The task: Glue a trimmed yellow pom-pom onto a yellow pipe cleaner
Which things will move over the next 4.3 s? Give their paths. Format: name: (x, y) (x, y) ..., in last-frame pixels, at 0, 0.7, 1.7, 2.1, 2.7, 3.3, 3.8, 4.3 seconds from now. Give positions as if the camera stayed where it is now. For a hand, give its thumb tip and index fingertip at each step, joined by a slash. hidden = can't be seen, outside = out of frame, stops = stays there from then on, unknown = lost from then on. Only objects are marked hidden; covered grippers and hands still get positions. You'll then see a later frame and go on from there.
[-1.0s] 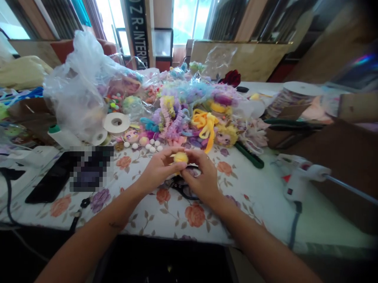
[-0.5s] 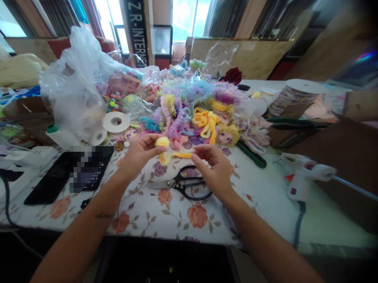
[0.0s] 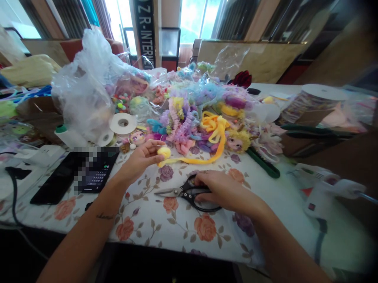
yellow pom-pom: (164, 153) (169, 157) (171, 157) (171, 158) (172, 159) (173, 162) stops
black-handled scissors: (184, 192) (202, 187) (201, 187) (200, 188) (200, 190) (200, 192) stops
short yellow pipe cleaner: (168, 160) (164, 168) (165, 168) (165, 169) (165, 170) hidden hidden hidden
left hand: (166, 156)/(166, 145) (168, 159)/(170, 152) (170, 162)/(172, 153) (170, 163)/(172, 153) (171, 164)/(172, 155) (172, 167)/(172, 158) stops
right hand: (198, 196)/(200, 190) (216, 191)/(211, 208) (213, 193)/(216, 211) (212, 192)/(215, 210) (209, 196)/(212, 212) (194, 199)/(206, 212) (209, 200)/(213, 213) (208, 199)/(210, 211)

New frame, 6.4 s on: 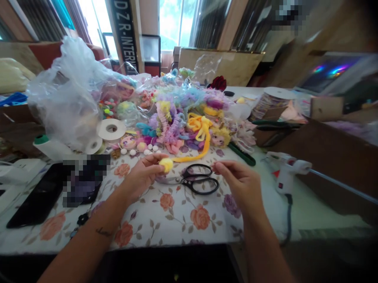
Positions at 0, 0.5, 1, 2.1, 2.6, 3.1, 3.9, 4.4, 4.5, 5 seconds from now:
yellow pom-pom: (167, 164) (165, 163) (163, 160) (162, 159) (162, 159) (161, 158) (161, 158) (160, 157) (158, 155) (155, 155)
white hot glue gun: (289, 169) (292, 170) (294, 172) (198, 186) (197, 185) (197, 185) (196, 184) (194, 185) (193, 185) (244, 174)
left hand: (167, 166)/(168, 156) (168, 166)/(165, 158) (166, 164)/(163, 154) (165, 162)/(165, 153) (165, 163)/(165, 154) (165, 162)/(164, 152) (164, 161)/(163, 153) (163, 160)/(162, 152) (159, 156)/(157, 149) (157, 156)/(154, 150)

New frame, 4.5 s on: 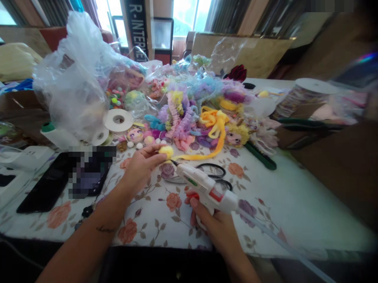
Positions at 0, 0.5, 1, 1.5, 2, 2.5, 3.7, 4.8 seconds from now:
yellow pom-pom: (167, 152) (163, 152) (171, 159) (177, 168) (185, 171) (183, 169) stops
white hot glue gun: (206, 189) (268, 181) (319, 174) stops
short yellow pipe cleaner: hidden (166, 164) (157, 167) (148, 171) (138, 175) stops
left hand: (168, 154)/(166, 146) (165, 153)/(162, 146) (173, 160)/(172, 151) (177, 171)/(178, 149) (183, 173)/(182, 154) (183, 170)/(181, 164) (182, 167)/(183, 162) (180, 167)/(183, 161)

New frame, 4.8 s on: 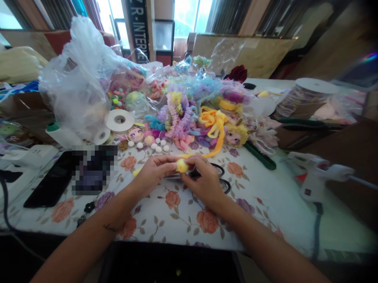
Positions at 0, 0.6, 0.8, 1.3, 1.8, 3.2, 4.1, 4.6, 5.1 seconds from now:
left hand: (179, 164)/(181, 159) (179, 169)/(179, 165) (176, 158)/(181, 162) (180, 169)/(179, 164) (181, 166)/(182, 164) (179, 160)/(182, 163) (179, 166)/(177, 164) stops

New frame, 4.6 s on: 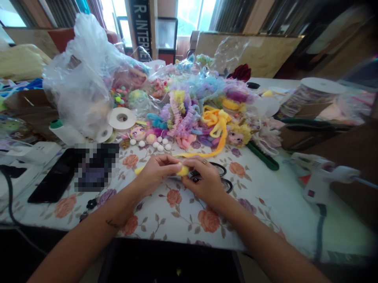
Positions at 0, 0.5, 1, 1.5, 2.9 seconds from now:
yellow pom-pom: (183, 170) (183, 170) (183, 166) (184, 165) (188, 161)
left hand: (183, 166)/(179, 164) (183, 168)/(180, 165) (184, 170)/(182, 163) (182, 166)/(183, 161) (181, 160)/(183, 150)
right hand: (186, 172)/(180, 166) (185, 173)/(180, 166) (185, 171)/(185, 167) (186, 171)/(185, 164) (186, 166)/(188, 160)

